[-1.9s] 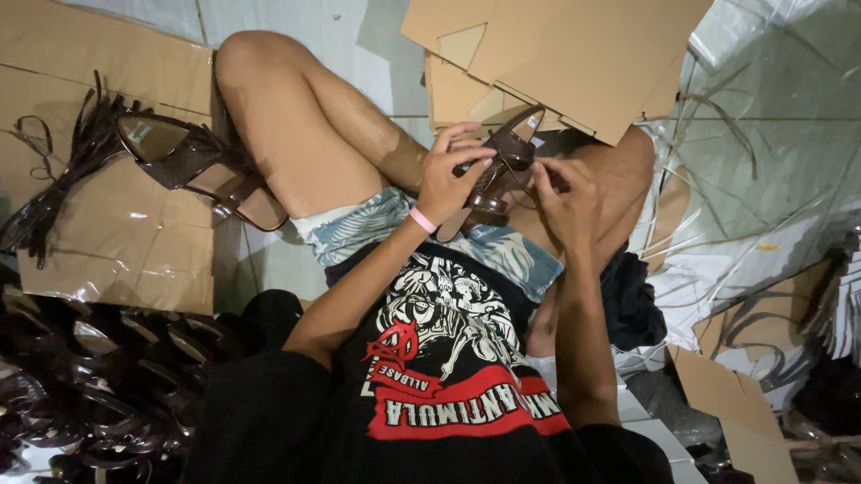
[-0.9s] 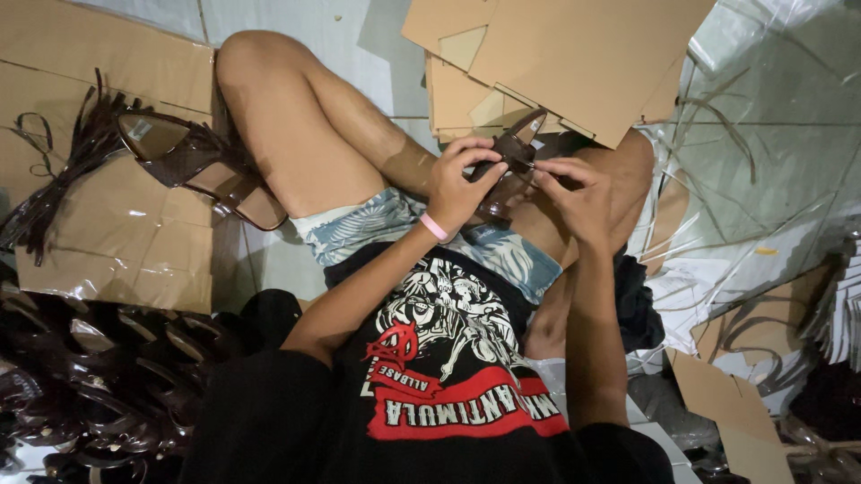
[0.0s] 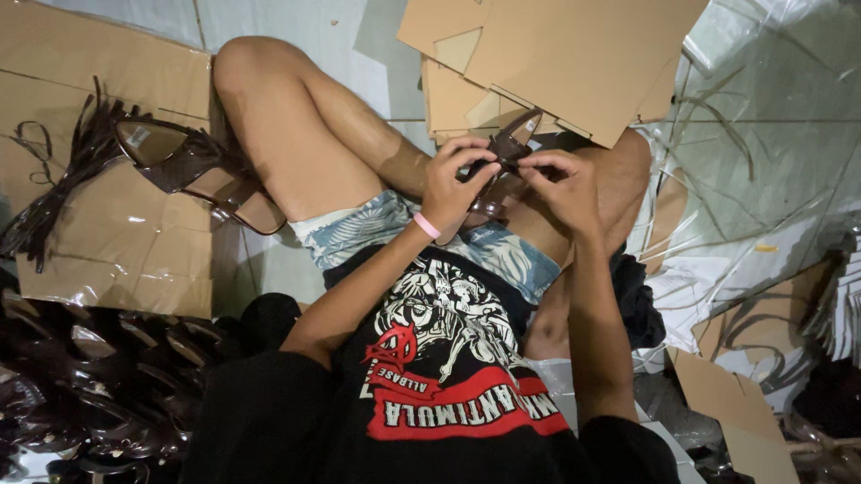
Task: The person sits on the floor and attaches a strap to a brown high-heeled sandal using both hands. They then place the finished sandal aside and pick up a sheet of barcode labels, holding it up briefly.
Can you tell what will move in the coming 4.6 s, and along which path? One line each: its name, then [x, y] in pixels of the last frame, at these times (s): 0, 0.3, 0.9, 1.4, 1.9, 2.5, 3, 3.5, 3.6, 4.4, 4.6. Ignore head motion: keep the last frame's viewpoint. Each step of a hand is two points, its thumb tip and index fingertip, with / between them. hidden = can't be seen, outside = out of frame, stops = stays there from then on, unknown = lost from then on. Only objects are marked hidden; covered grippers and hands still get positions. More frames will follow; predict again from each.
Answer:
brown high-heeled sandal with thin strap: [499, 169] [497, 170] [498, 171] [501, 167] [500, 171] [498, 181] [496, 182] stops
left hand: [495, 168]/[490, 155] [496, 170]/[491, 157] [498, 167]/[487, 155] [493, 166]/[501, 151] [497, 174]/[491, 163] [485, 168]/[488, 154] [482, 175]/[497, 160] [462, 180]/[469, 168] [453, 179]/[461, 167] [490, 175]/[489, 153] [485, 168]/[485, 159]
right hand: [526, 172]/[524, 163] [522, 167]/[522, 155] [515, 170]/[517, 155] [518, 168]/[519, 155] [518, 173]/[519, 160] [501, 176]/[508, 151] [507, 172]/[512, 159] [507, 174]/[513, 165] [506, 175]/[511, 166] [531, 166]/[526, 161] [525, 171]/[522, 158]

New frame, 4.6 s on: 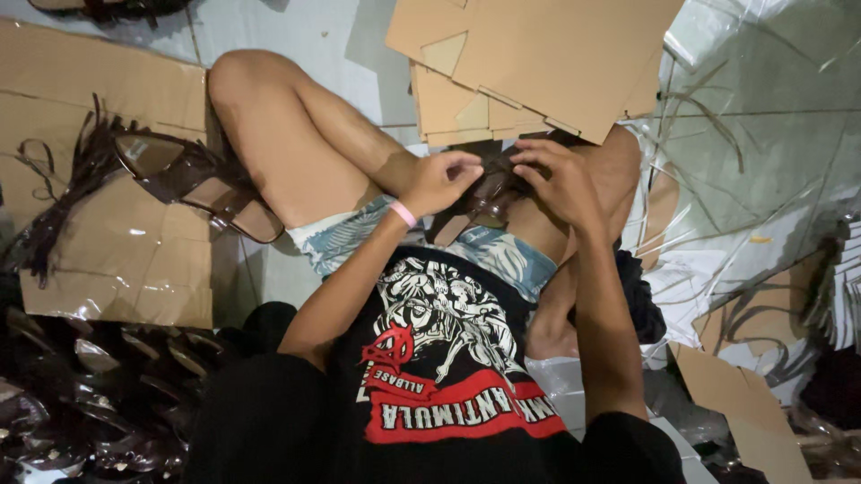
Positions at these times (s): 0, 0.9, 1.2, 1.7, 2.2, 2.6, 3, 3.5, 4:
left hand: [478, 169]/[478, 160] [451, 174]/[458, 169] [446, 183]/[468, 182] [476, 179]/[483, 177] [437, 184]/[466, 190] [475, 194]/[473, 188] [469, 183]/[486, 171] [478, 178]/[471, 181] [482, 182]/[488, 173]

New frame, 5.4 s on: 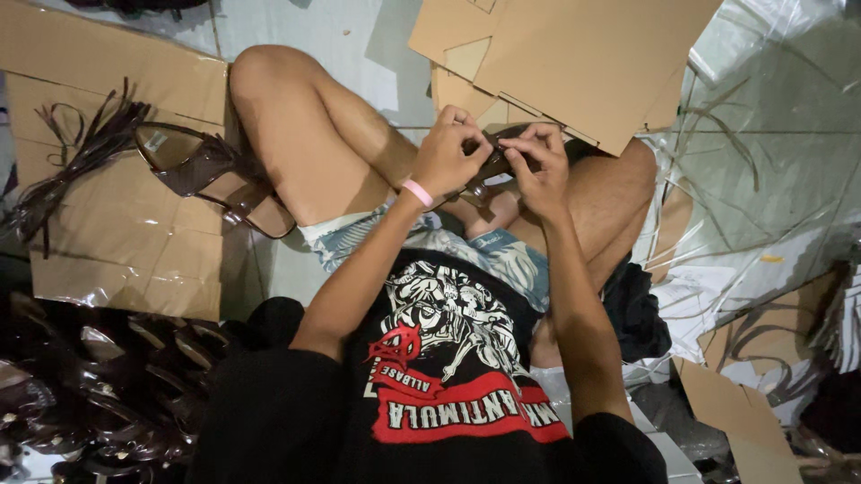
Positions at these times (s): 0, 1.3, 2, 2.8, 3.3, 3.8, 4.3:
left hand: [490, 147]/[482, 144] [487, 156]/[488, 148] [491, 147]/[483, 146] [481, 158]/[484, 152] [484, 170]/[479, 169] [479, 171]/[475, 161] [483, 139]/[480, 126]
right hand: [508, 153]/[505, 141] [507, 148]/[505, 138] [508, 151]/[507, 140] [503, 151]/[502, 141] [493, 185]/[502, 165] [488, 187]/[496, 166] [515, 137]/[517, 126]

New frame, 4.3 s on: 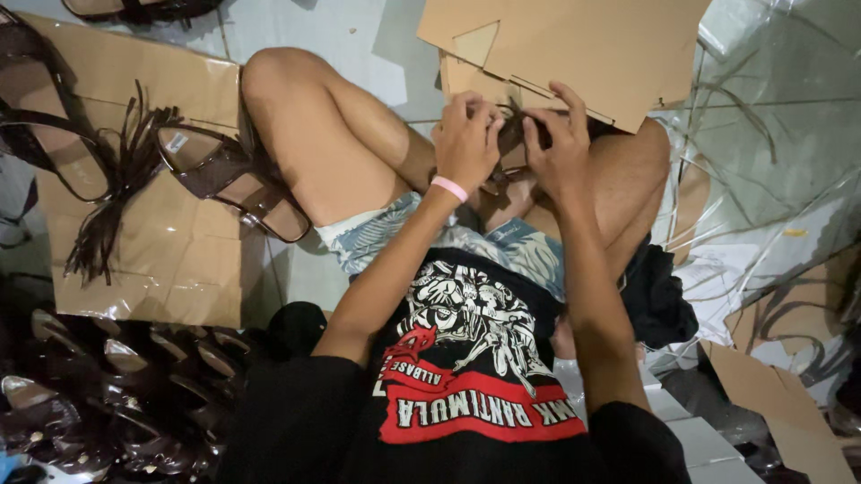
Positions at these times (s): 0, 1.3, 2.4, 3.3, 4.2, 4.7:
brown high-heeled sandal with thin strap: [509, 145] [493, 159] [495, 162] stops
left hand: [496, 126]/[493, 114] [470, 158]/[474, 150] [493, 150]/[494, 142] [446, 152]/[464, 138] [450, 180]/[468, 166] [466, 193]/[473, 178]
right hand: [529, 122]/[530, 110] [507, 147]/[511, 137] [511, 150]/[514, 138] [520, 143]/[526, 138] [523, 144]/[525, 139] [543, 138]/[536, 132]

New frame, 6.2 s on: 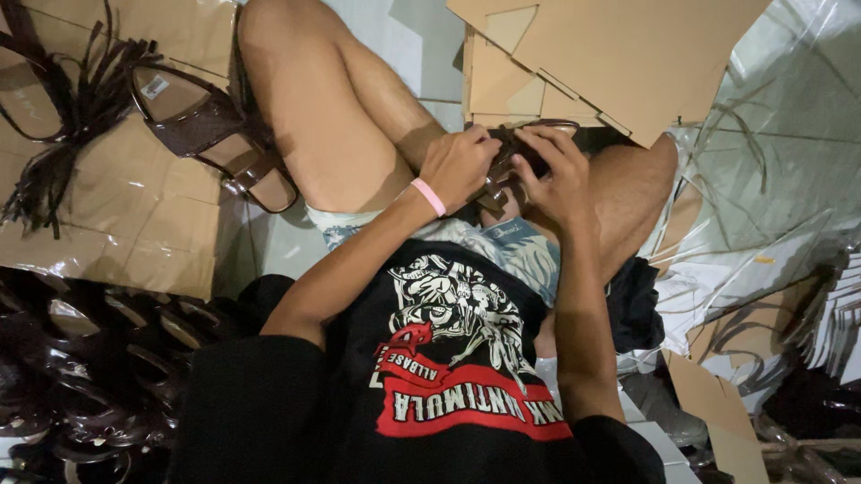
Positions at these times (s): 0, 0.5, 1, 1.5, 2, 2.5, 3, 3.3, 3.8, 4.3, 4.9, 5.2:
brown high-heeled sandal with thin strap: [506, 164] [507, 165] [512, 168] [513, 166] [512, 166] [519, 167] [521, 170] [522, 172] [520, 169] stops
left hand: [486, 160]/[493, 149] [490, 155]/[499, 144] [505, 153]/[509, 141] [506, 146]/[506, 135] [499, 155]/[504, 146] [506, 154]/[512, 150] [518, 150]/[519, 134] [521, 150]/[523, 117] [513, 165]/[517, 133] [503, 185]/[502, 146] [500, 181]/[498, 145] [498, 177]/[497, 147]
right hand: [516, 156]/[520, 131] [517, 148]/[517, 135] [529, 149]/[528, 139] [536, 146]/[528, 139] [525, 156]/[526, 138] [527, 173]/[535, 145] [536, 156]/[539, 146] [530, 167]/[536, 144] [546, 173]/[545, 149] [535, 181]/[534, 162] [537, 172]/[538, 165] [545, 161]/[548, 157]

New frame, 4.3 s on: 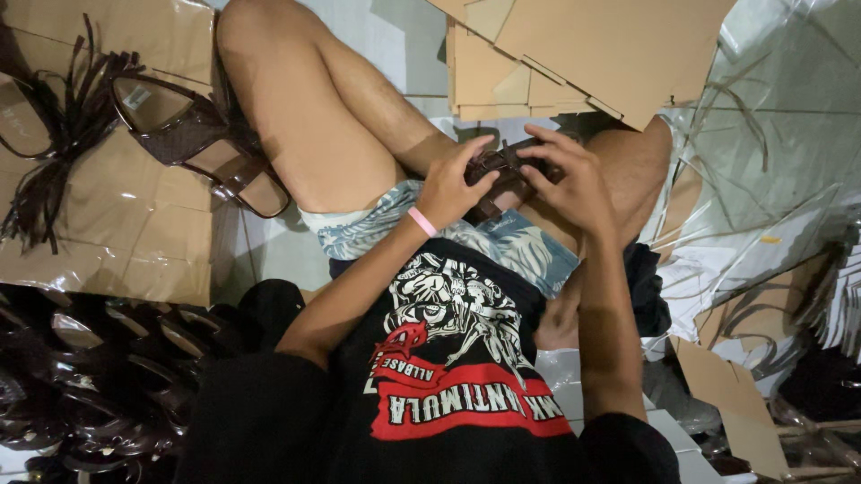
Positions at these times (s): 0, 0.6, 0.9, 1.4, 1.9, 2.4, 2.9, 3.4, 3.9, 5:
left hand: [495, 177]/[492, 137] [491, 173]/[488, 137] [490, 169]/[486, 138] [483, 158]/[476, 127] [486, 160]/[481, 130] [487, 146]/[486, 130] [483, 146]/[483, 138] [487, 145]/[486, 138] [485, 147]/[482, 138] [494, 133]/[489, 135]
right hand: [527, 171]/[524, 152] [528, 162]/[529, 154] [536, 150]/[539, 146] [535, 150]/[541, 133] [525, 143]/[529, 136] [541, 139]/[532, 129] [530, 140]/[535, 133] [518, 157]/[526, 147] [516, 155]/[524, 143] [509, 161]/[516, 161]

